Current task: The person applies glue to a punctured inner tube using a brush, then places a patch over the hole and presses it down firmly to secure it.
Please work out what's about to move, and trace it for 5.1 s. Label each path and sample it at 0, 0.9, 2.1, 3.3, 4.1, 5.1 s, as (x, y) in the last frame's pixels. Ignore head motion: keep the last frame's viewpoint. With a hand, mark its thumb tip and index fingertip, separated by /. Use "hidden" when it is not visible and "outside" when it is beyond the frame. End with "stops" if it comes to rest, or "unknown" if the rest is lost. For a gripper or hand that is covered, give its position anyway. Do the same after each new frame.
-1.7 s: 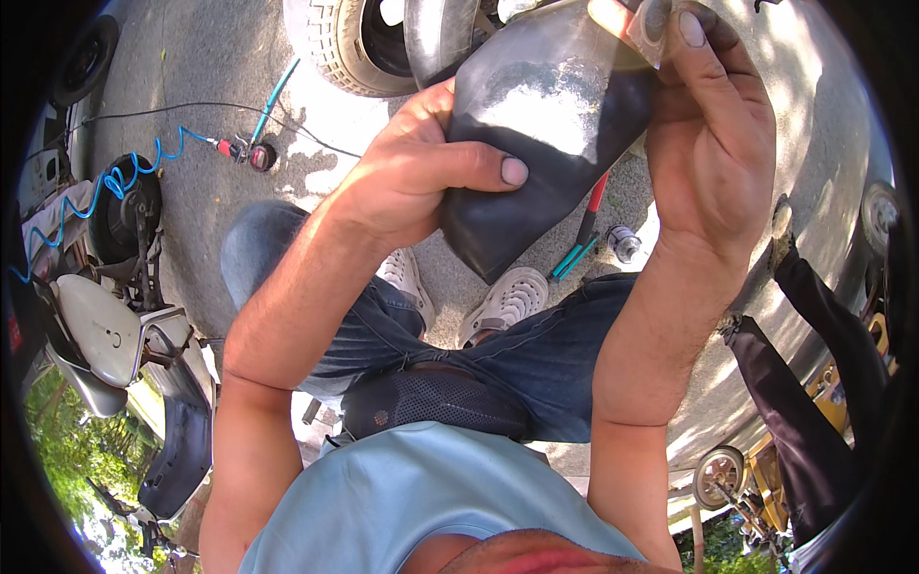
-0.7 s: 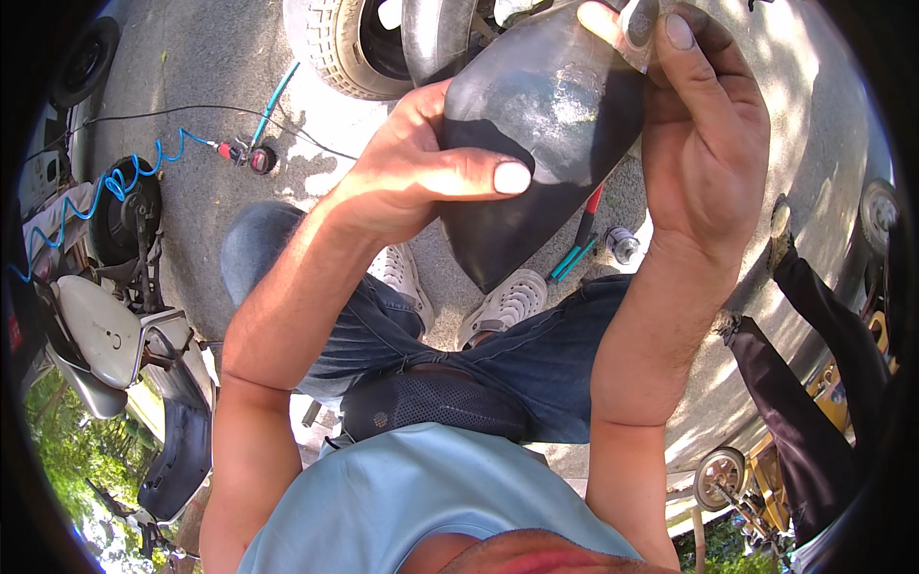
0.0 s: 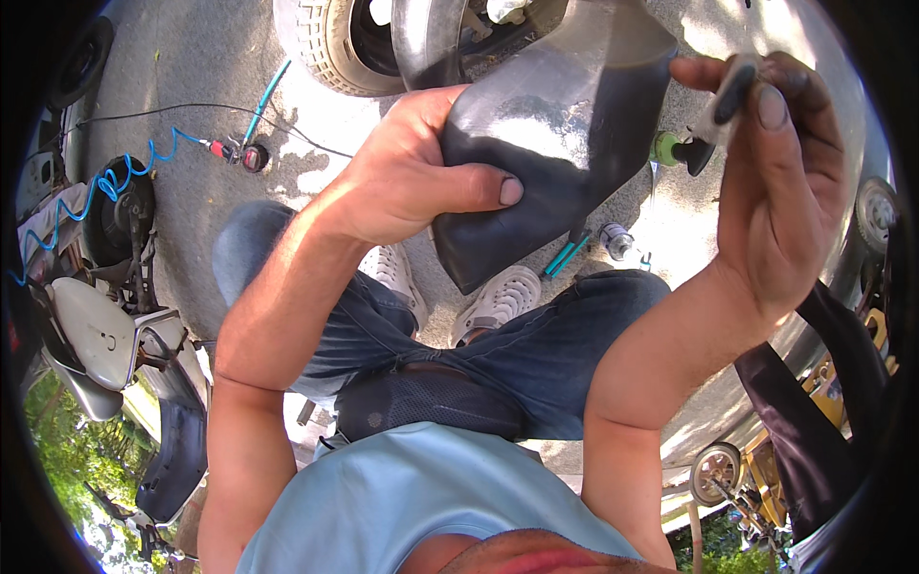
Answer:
black rubber inner tube: (546, 122) (525, 119) (551, 128) stops
round tire patch on clear film: (731, 95) (618, 142) (692, 141) (658, 147) (636, 171) (634, 175)
left hand: (514, 192)/(536, 133) (494, 187)/(529, 107) (490, 206)/(535, 131) (506, 218)/(534, 161) (506, 217)/(535, 167) (506, 222)/(538, 170)
right hand: (781, 116)/(761, 69) (661, 138)/(660, 86) (725, 122)/(712, 91) (682, 136)/(667, 86) (658, 160)/(649, 108) (652, 161)/(645, 116)

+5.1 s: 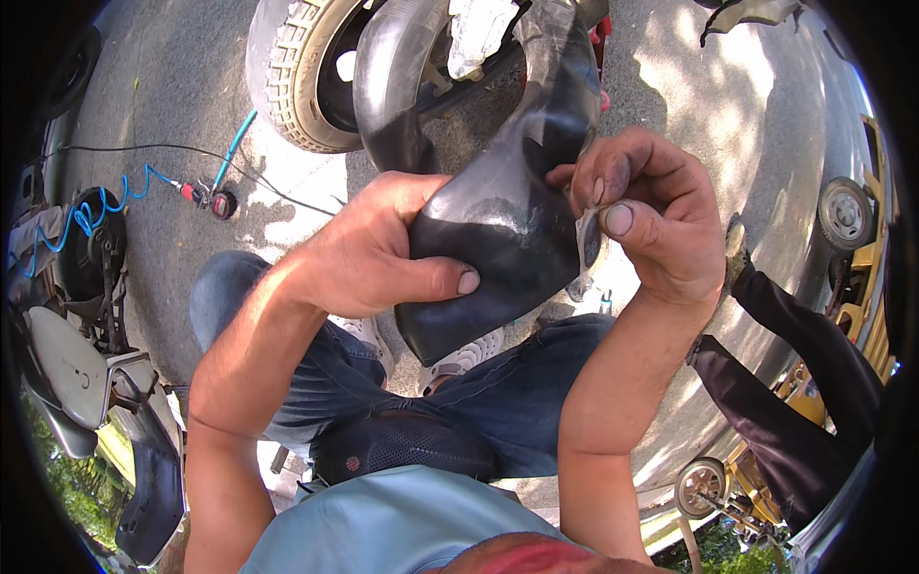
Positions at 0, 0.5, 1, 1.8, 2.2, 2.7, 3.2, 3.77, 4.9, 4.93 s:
black rubber inner tube: (508, 194) (508, 197) (502, 191) (516, 190) (519, 196) (509, 199) (510, 204) (500, 223) (509, 221) (510, 221)
round tire patch on clear film: (589, 241) (583, 244) (555, 257) (649, 261) (626, 368) (615, 350) (571, 283) (549, 259) (561, 261) (572, 260)
right hand: (606, 227)/(601, 182) (598, 230)/(591, 181) (572, 246)/(573, 200) (661, 276)/(649, 222) (656, 367)/(639, 320) (649, 359)/(633, 299) (587, 270)/(585, 225) (569, 246)/(573, 207) (584, 251)/(586, 208) (592, 250)/(594, 206)

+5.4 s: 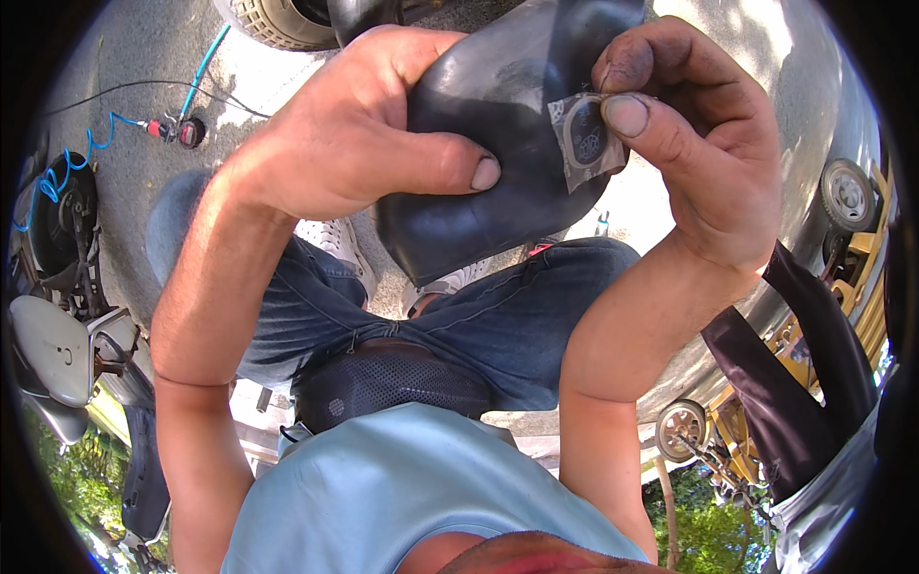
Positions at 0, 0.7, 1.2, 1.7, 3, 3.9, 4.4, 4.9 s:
black rubber inner tube: (510, 98) (509, 92) (508, 93) (538, 80) (549, 87) (546, 105) stops
round tire patch on clear film: (586, 136) (571, 132) (566, 131) (548, 125) (533, 137) (540, 152) (536, 156) (530, 154)
left hand: (485, 187)/(531, 105) (486, 185)/(526, 109) (480, 181)/(523, 114) (492, 176)/(520, 108) (531, 118)/(523, 102) (538, 143)/(526, 123) (538, 153)/(525, 124) (537, 144)/(520, 126)
right hand: (624, 118)/(622, 71) (588, 101)/(595, 63) (586, 110)/(591, 73) (726, 96)/(698, 87) (543, 157)/(543, 122) (555, 167)/(569, 173) (546, 166)/(560, 173) (543, 161)/(563, 170)

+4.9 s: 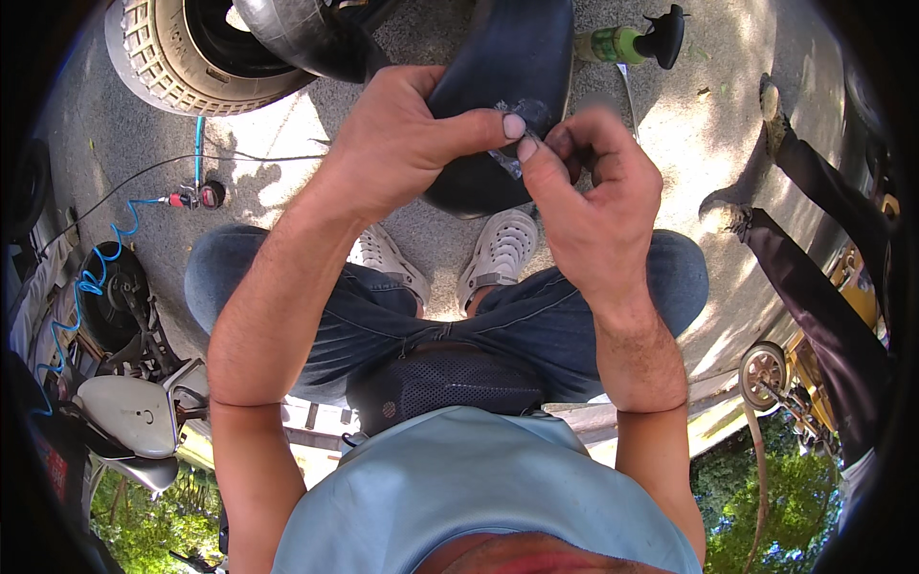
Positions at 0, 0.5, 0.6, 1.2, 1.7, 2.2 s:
round tire patch on clear film: (514, 142) (511, 133) (513, 132) (509, 129) (501, 121) (500, 114)
left hand: (515, 131)/(499, 112) (498, 127)/(491, 100) (498, 131)/(491, 101) (498, 120)/(492, 95) (476, 118)/(474, 88) (481, 127)/(474, 79)
right hand: (528, 147)/(555, 150) (536, 139)/(530, 109) (518, 145)/(513, 112) (523, 127)/(514, 111) (515, 124)/(509, 101) (508, 121)/(502, 103)

